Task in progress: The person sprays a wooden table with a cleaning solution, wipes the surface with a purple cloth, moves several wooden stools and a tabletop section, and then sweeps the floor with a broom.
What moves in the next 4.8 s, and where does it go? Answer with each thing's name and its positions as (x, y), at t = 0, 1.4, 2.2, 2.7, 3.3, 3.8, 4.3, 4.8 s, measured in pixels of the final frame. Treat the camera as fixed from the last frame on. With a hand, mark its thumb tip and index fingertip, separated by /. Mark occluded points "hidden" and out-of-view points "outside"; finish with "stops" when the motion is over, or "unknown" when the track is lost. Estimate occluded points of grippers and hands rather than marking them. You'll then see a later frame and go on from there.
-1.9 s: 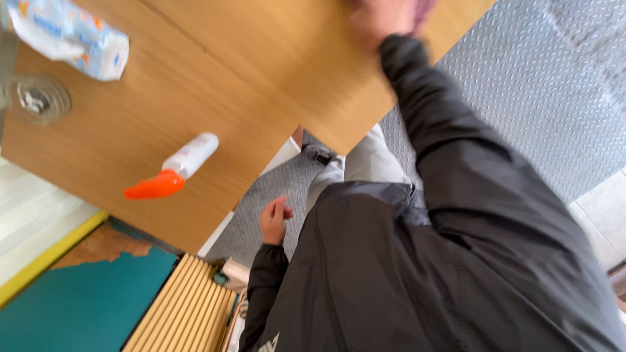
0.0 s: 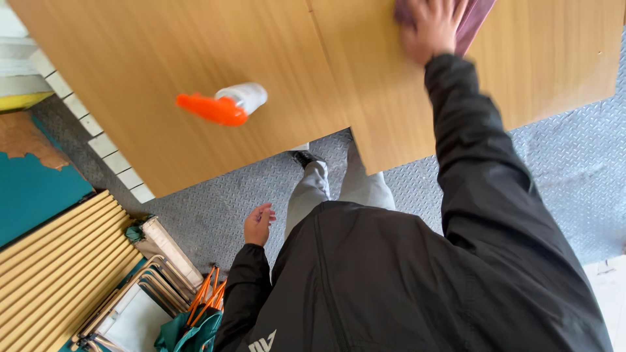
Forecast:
purple cloth: (460, 18) (276, 18) stops
square wooden table with black legs: (469, 78) (413, 127) (437, 132) (485, 251) (504, 332) outside outside outside
left hand: (267, 208)/(271, 204) (245, 187)/(249, 182) (306, 174)/(309, 169) (366, 171)/(360, 141) (421, 282)/(422, 270) (456, 323)/(456, 313) (449, 327)/(448, 312) (459, 333)/(452, 318)
right hand: (410, 28)/outside (418, 149)/(421, 148) (425, 190)/(418, 187) (430, 282)/(426, 277) outside (365, 350)/(361, 343) outside outside

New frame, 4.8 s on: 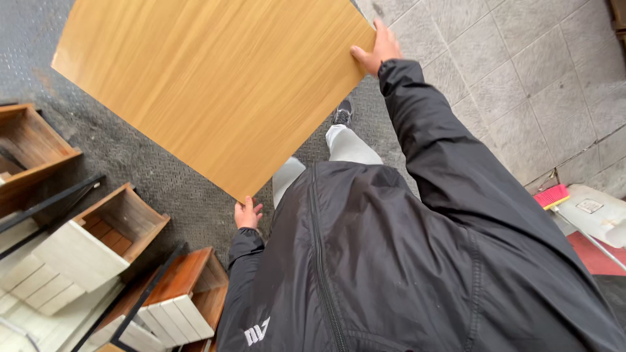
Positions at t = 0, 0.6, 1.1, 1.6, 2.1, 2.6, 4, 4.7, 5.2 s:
square wooden table with black legs: (215, 78) (244, 58) (248, 38) (266, 69) (281, 69) (274, 25) outside outside hidden
left hand: (248, 196)/(246, 194) (262, 174)/(261, 174) (273, 142)/(280, 141) (256, 158)/(264, 157) (264, 161)/(271, 159) (302, 142)/(302, 143) (290, 162)/(294, 159) (309, 285)/(315, 283) (305, 320)/(308, 313)
right hand: (355, 53)/(378, 24) (389, 78)/(400, 65) (415, 7)/(420, 10) (406, 40)/(400, 46) (426, 22)/(422, 28) (423, 22)/(409, 35) (386, 46)/(379, 53) (270, 230)/(272, 224) (201, 292)/(202, 287)

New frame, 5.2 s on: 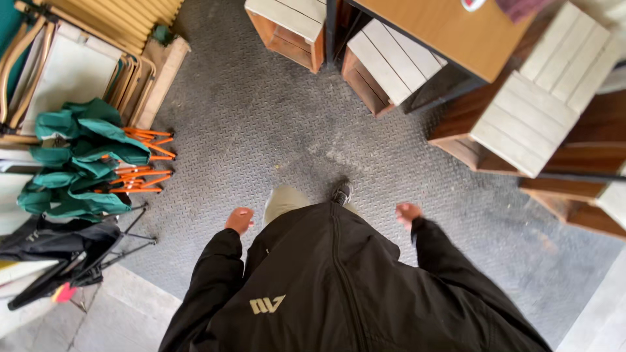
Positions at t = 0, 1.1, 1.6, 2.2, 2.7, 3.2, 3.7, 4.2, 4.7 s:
white slatted wooden stool: (289, 27) (289, 27) (289, 27) (287, 37) (282, 40) (232, 66) (220, 157) (211, 266) (192, 312)
left hand: (259, 208)/(258, 212) outside outside outside outside (236, 7)/(241, 9) (227, 113)/(240, 110) (245, 246)/(255, 239) (235, 305)/(246, 297)
right hand: (390, 203)/(390, 211) (302, 19)/(301, 26) outside/(306, 6) (284, 26)/(282, 40) (273, 34)/(275, 43) (221, 74)/(227, 84) (171, 165)/(177, 171) (161, 266)/(163, 269) (156, 316)/(155, 314)

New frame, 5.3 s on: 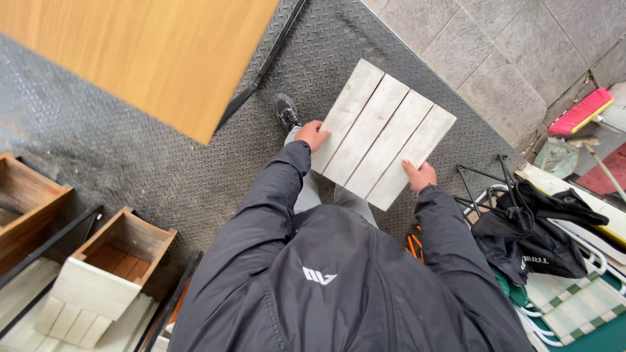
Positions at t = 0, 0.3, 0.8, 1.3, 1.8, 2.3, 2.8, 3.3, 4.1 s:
white slatted wooden stool: (381, 135) (348, 84) (343, 72) (276, 68) stops
white slatted wooden stool: (176, 318) (176, 318) (176, 318) (176, 318) (176, 318) (176, 318) (176, 318) (176, 318) (197, 306)
left hand: (330, 131)/(324, 125) (299, 80)/(296, 79) (296, 87)/(286, 76) (217, 154)/(220, 155) (187, 121)/(202, 117) (255, 246)/(260, 245) (253, 322)/(253, 322) unknown
right hand: (403, 158)/(408, 164) (369, 118)/(372, 123) (344, 111)/(349, 105) (374, 151)/(381, 141) (343, 146)/(346, 134) (332, 170)/(336, 163) (264, 227)/(270, 220) (221, 307)/(225, 300) (211, 316)/(214, 313)

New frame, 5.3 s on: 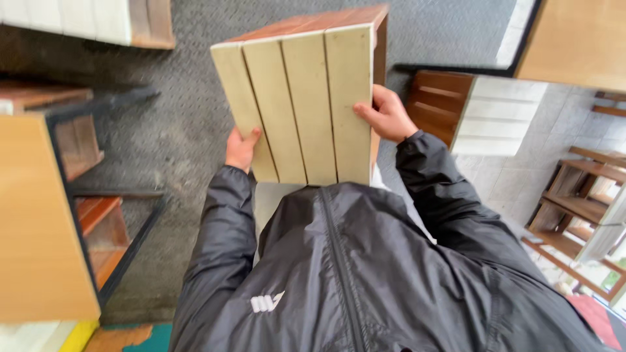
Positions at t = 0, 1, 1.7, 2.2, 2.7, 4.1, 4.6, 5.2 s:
white slatted wooden stool: (301, 103) outside outside outside outside stops
white slatted wooden stool: (122, 13) (122, 13) (122, 13) (122, 13) (122, 13) (122, 13) outside outside
left hand: (257, 130)/(254, 121) (380, 12)/(369, 11) (448, 0)/outside outside (262, 21)/(244, 24) unknown
right hand: (357, 108)/(353, 101) outside (441, 14)/outside (430, 28)/(445, 3) outside outside outside outside

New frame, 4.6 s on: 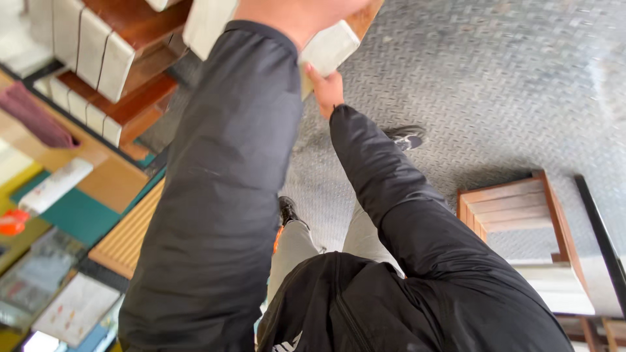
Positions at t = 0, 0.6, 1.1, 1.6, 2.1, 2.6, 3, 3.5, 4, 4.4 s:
white slatted wooden stool: (318, 44) (602, 203) outside outside outside outside outside outside stops
right hand: (307, 68)/(308, 65) (571, 186)/(590, 182) outside outside outside outside outside/(618, 292) outside outside (448, 351)/(450, 341)

